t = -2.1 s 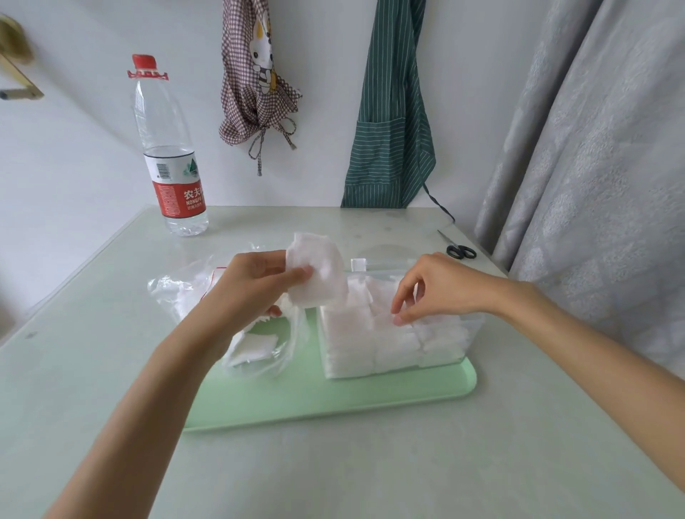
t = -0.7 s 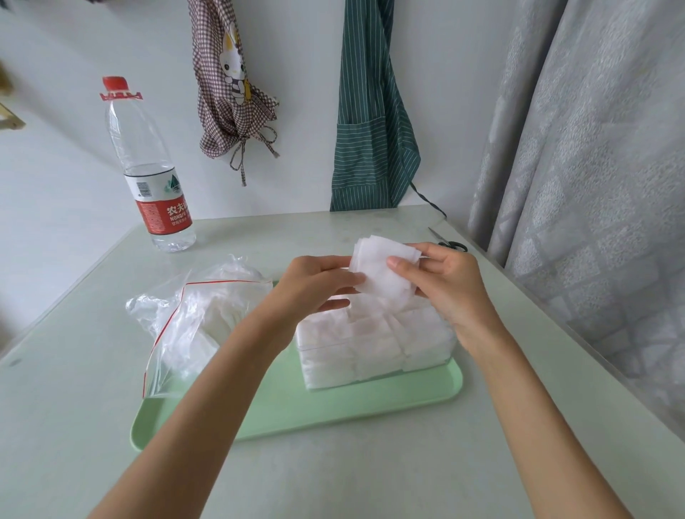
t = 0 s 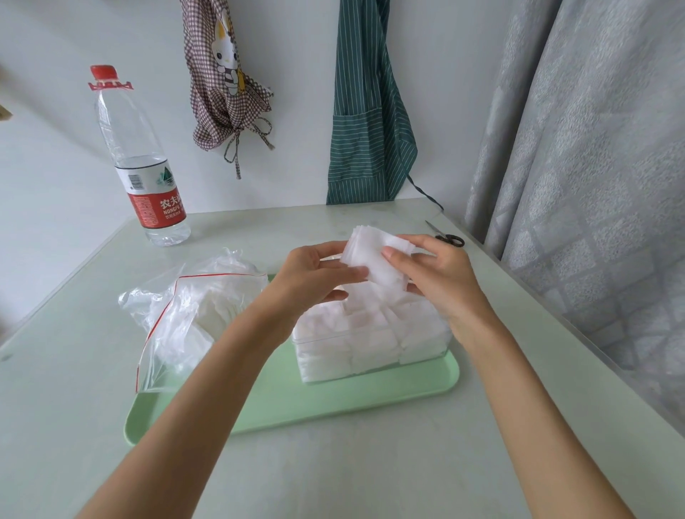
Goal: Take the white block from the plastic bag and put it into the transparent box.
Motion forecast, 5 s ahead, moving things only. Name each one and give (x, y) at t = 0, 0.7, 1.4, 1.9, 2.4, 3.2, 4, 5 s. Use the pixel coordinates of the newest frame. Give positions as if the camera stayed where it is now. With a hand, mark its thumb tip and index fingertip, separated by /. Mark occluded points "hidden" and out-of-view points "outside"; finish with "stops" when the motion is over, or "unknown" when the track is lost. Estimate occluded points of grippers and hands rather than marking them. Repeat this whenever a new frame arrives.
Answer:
clear zip bag with red seal line: (193, 319) (193, 319) (193, 319) (193, 319) (180, 311) (198, 335) (189, 322) (189, 322)
white cotton pad stack: (377, 257) (347, 322) (367, 318) hidden hidden hidden hidden hidden
white cotton pad stack: hidden hidden hidden hidden (187, 345) (198, 298) (313, 253) (317, 248)
left hand: (370, 269)/(370, 246) (322, 306)/(334, 303) (358, 320)/(366, 313) (197, 292)/(171, 260) (157, 320)/(154, 329) (156, 292)/(143, 268) (299, 252)/(316, 243) (305, 243)/(312, 234)
right hand: (383, 249)/(389, 240) (366, 321)/(367, 306) (381, 324)/(372, 323) (341, 270)/(333, 268) (185, 356)/(216, 355) (205, 294)/(215, 284) (327, 247)/(321, 229) (424, 262)/(423, 243)

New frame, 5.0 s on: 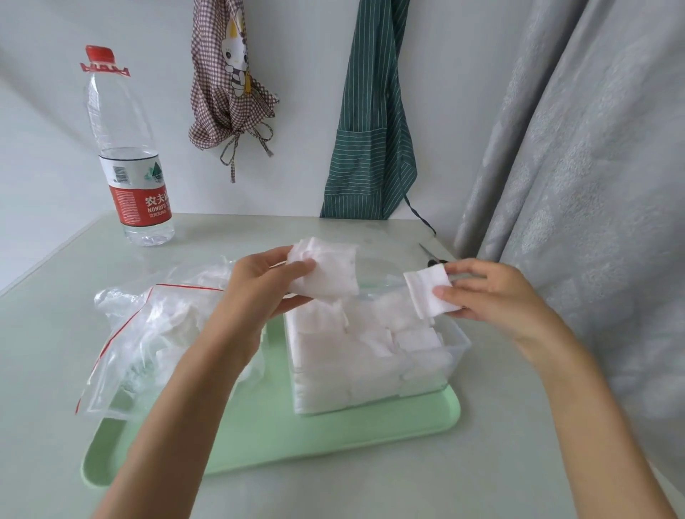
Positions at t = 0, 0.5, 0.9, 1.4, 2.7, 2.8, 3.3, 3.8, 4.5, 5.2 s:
white cotton pad stack: (324, 269) (324, 273) (331, 279) (329, 274) (386, 272) (383, 275) (389, 279) (388, 302) (356, 273) (353, 273)
thin white cotton pad bunch: (431, 291) (420, 334) (417, 336) (429, 312) hidden hidden hidden hidden (432, 259) (426, 334)
left hand: (312, 262)/(321, 252) (313, 264)/(319, 253) (320, 273)/(331, 269) (314, 266)/(325, 260) (371, 265)/(393, 270) (364, 269)/(389, 274) (380, 281)/(395, 285) (375, 290)/(391, 296) (342, 269)/(351, 271) (338, 267)/(348, 268)
right hand: (433, 291)/(432, 271) (424, 333)/(422, 320) (399, 323)/(409, 316) (417, 304)/(406, 301) (392, 273)/(398, 261) (390, 278)/(394, 255) (396, 287)/(408, 281) (392, 297)/(400, 283) (433, 255)/(440, 242) (417, 327)/(401, 327)

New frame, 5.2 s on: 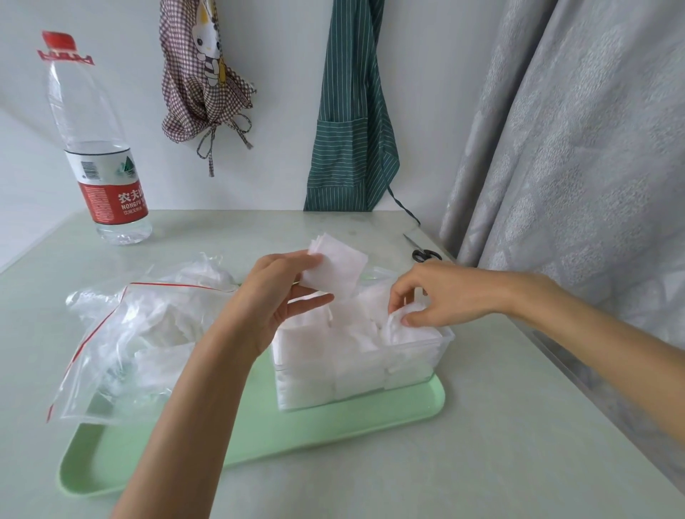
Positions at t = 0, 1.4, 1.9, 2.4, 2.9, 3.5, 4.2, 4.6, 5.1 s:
white cotton pad stack: (335, 265) (352, 292) (342, 306) (342, 312) hidden hidden hidden hidden hidden
white cotton pad stack: hidden hidden hidden hidden hidden (174, 363) (178, 328) (314, 286) (389, 300)
left hand: (320, 260)/(330, 260) (331, 272)/(328, 258) (338, 294)/(339, 286) (349, 305)/(338, 287) (228, 293)/(228, 256) (132, 338)/(124, 338) (108, 263)/(128, 298) (302, 279)/(277, 305) (382, 293)/(371, 292)
right hand: (401, 317)/(386, 317) (358, 289)/(377, 270) (352, 301)/(351, 289) (350, 320)/(344, 300) (337, 292)/(328, 286) (159, 359)/(201, 351) (184, 337)/(184, 324) (324, 287)/(321, 273) (396, 299)/(398, 291)

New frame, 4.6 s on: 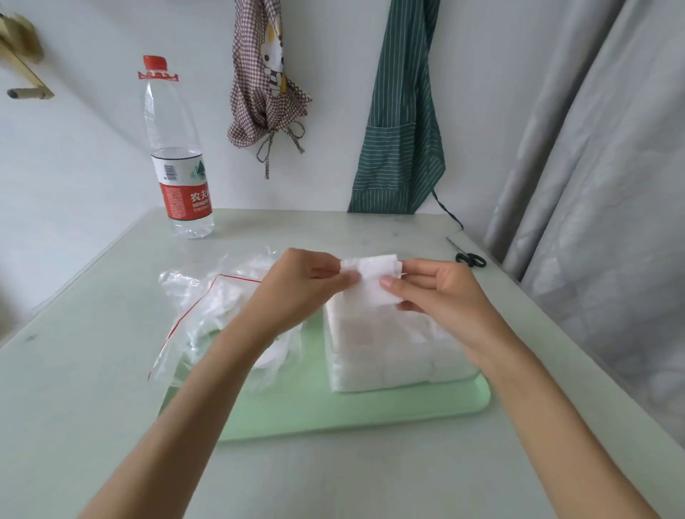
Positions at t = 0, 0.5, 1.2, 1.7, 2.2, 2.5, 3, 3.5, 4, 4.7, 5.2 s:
white cotton pad stack: (371, 279) (437, 298) (442, 305) hidden hidden hidden hidden hidden hidden hidden hidden
thin white cotton pad bunch: (272, 353) (272, 353) (272, 353) (272, 353) (250, 363) (241, 359) (327, 298) (384, 262) (373, 276) (358, 279) (360, 279)
left hand: (362, 273)/(336, 295) (430, 291)/(419, 289) (437, 298)/(429, 284) (224, 345)/(230, 327) (235, 385)/(217, 315) (219, 360)/(220, 323) (304, 263)/(325, 285) (359, 254)/(368, 251) (359, 257)/(358, 272) (346, 267)/(358, 272) (340, 261)/(352, 271)
right hand: (382, 280)/(378, 268) (444, 297)/(447, 290) (448, 303)/(446, 286) (304, 322)/(296, 323) (249, 363)/(258, 331) (238, 349)/(242, 340) (329, 300)/(316, 311) (390, 260)/(382, 269) (384, 271)/(381, 260) (352, 292)/(351, 282) (375, 261)/(367, 272)

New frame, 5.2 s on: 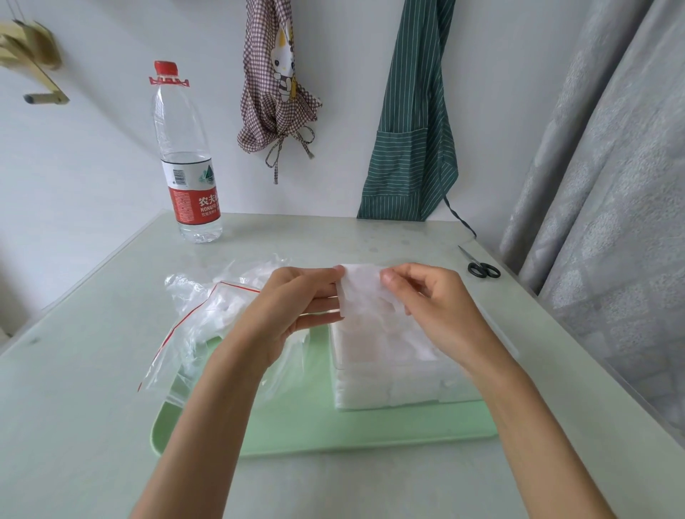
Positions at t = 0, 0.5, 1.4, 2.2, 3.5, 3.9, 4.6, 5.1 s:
thin white cotton pad bunch: (365, 291) (372, 307) (364, 290) (372, 297) (477, 304) (473, 313) (487, 305) (461, 300)
left hand: (345, 271)/(357, 282) (365, 281)/(370, 302) (346, 277)/(357, 280) (358, 278)/(364, 284) (482, 318)/(474, 305) (461, 305)/(466, 312) (462, 319)/(471, 311) (431, 289)/(455, 297)
right hand: (382, 272)/(372, 283) (378, 285)/(371, 294) (369, 280)/(372, 274) (384, 315)/(386, 319) (485, 275)/(477, 289) (479, 276)/(482, 306) (502, 278)/(505, 292) (458, 285)/(476, 312)

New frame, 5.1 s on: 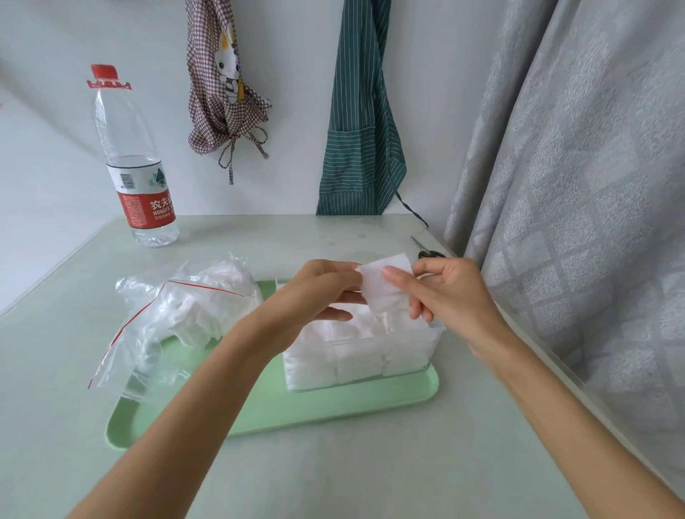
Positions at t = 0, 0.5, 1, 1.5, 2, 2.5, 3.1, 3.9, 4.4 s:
clear zip bag with red seal line: (180, 321) (180, 321) (180, 321) (180, 321) (180, 321) (180, 321) (204, 328) (201, 334) (184, 335)
thin white cotton pad bunch: (386, 281) (381, 270) (408, 305) (397, 305) (389, 298) hidden hidden hidden hidden
white cotton pad stack: hidden hidden hidden hidden hidden hidden hidden (202, 312) (214, 276)
left hand: (362, 274)/(385, 280) (367, 257)/(378, 265) (398, 304)/(396, 303) (395, 319)/(384, 302) (344, 289)/(345, 281) (179, 294)/(178, 270) (183, 289)/(187, 319) (193, 331)/(203, 277) (213, 265)/(218, 261)
right hand: (383, 268)/(401, 291) (409, 271)/(445, 316) (414, 302)/(417, 282) (405, 330)/(399, 316) (375, 300)/(376, 291) (232, 309)/(225, 292) (208, 326)/(220, 323) (212, 307)/(216, 302) (233, 267)/(233, 260)

